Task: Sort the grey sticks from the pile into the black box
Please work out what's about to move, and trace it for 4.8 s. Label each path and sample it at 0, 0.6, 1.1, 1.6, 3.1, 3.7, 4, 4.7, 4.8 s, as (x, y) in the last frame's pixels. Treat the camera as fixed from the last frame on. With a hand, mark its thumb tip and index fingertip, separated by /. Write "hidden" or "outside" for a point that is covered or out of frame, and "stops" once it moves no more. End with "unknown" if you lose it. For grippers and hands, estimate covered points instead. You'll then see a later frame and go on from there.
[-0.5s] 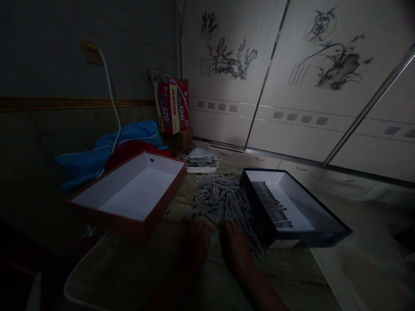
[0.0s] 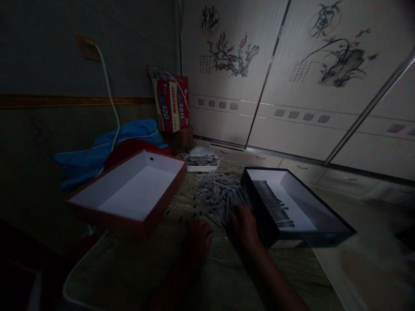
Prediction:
grey pen barrel: hidden hidden (229, 227) (233, 226) (187, 221) (193, 223) (193, 224) (195, 225) (192, 224)
thin pen refill: hidden hidden hidden hidden hidden (248, 230) (230, 232) (218, 232) (216, 231)
left hand: (210, 234)/(213, 235) (213, 235)/(214, 231) (209, 302)/(216, 258) (210, 237)/(213, 224) (196, 224)/(197, 227) (198, 225)/(196, 224) stops
right hand: (234, 214)/(231, 212) (230, 240)/(221, 238) (239, 235)/(237, 235) (245, 237)/(244, 242) (216, 221)/(213, 220) (231, 230)/(232, 233) (225, 234)/(226, 236) (218, 238)/(216, 236) (219, 236)/(218, 232)

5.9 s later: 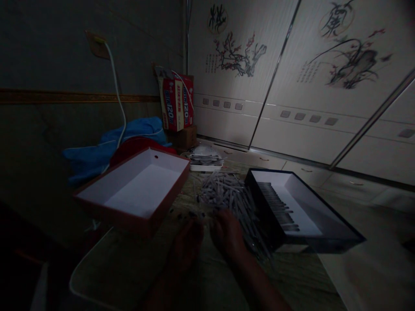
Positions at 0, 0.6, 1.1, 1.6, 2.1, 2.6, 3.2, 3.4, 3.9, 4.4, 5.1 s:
grey pen barrel: (193, 219) (197, 220) (202, 225) (203, 225) (205, 226) stops
left hand: (193, 225)/(193, 219) (195, 224)/(194, 219) (208, 226)/(206, 224) (210, 227)/(208, 226) (212, 228)/(211, 228) stops
right hand: (217, 222)/(213, 219) (213, 216)/(209, 215) (229, 236)/(228, 232) (227, 235)/(225, 235) (229, 235)/(225, 247) (227, 237)/(225, 236) (230, 237)/(227, 250) (230, 237)/(226, 248) (228, 240)/(224, 247) stops

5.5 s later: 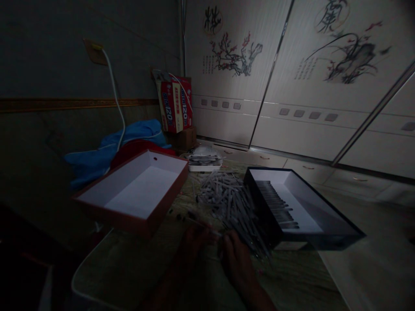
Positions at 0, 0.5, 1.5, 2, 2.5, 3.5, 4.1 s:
grey pen barrel: (206, 226) (210, 231) (222, 225) (225, 225) (214, 229) (214, 234) (215, 237)
left hand: (210, 228)/(210, 228) (211, 231)/(211, 230) (209, 230)/(210, 227) (208, 225)/(213, 217) (199, 213)/(200, 217) (206, 219)/(208, 222) (209, 221)/(209, 226)
right hand: (227, 238)/(222, 249) (229, 240)/(224, 258) (231, 234)/(226, 236) (232, 233)/(228, 237) (226, 241)/(222, 242) (220, 245)/(220, 248) (222, 241)/(222, 257)

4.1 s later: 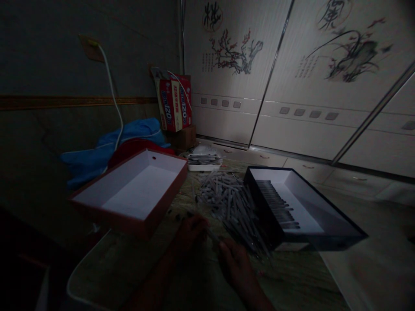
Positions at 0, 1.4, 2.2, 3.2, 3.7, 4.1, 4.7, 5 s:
left hand: (208, 222)/(209, 227) (207, 220)/(210, 225) (207, 216)/(210, 217) (207, 218)/(210, 218) (207, 219)/(210, 217) (207, 219)/(210, 218) (215, 242)/(219, 240) (182, 223)/(189, 216)

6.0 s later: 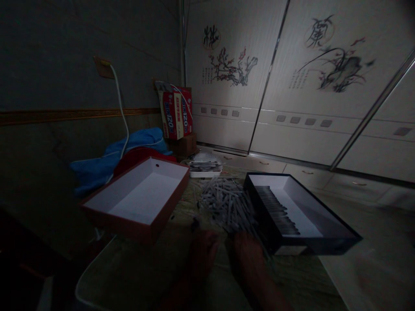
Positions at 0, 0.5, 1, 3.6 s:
grey pen barrel: (226, 229) (210, 228) (205, 234) (199, 223)
left hand: (214, 242)/(218, 237) (214, 232)/(213, 239) (209, 228)/(209, 233) (195, 226)/(195, 221)
right hand: (243, 245)/(237, 244) (225, 233)/(222, 234) (231, 214)/(230, 213) (240, 236)/(234, 239)

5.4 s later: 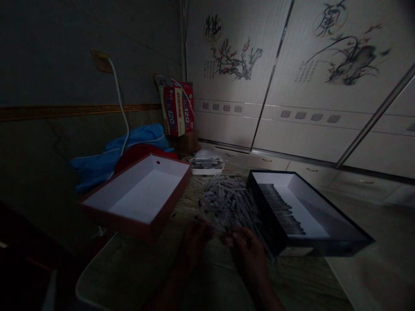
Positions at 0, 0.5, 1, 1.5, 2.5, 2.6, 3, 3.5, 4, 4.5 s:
right hand: (234, 234)/(232, 232) (230, 236)/(230, 233) (230, 237)/(229, 235) (233, 235)/(228, 242) (230, 238)/(227, 242) (231, 237)/(228, 245) (232, 238)/(227, 244) (232, 238)/(227, 241) (230, 238)/(227, 241) (234, 236)/(230, 244)

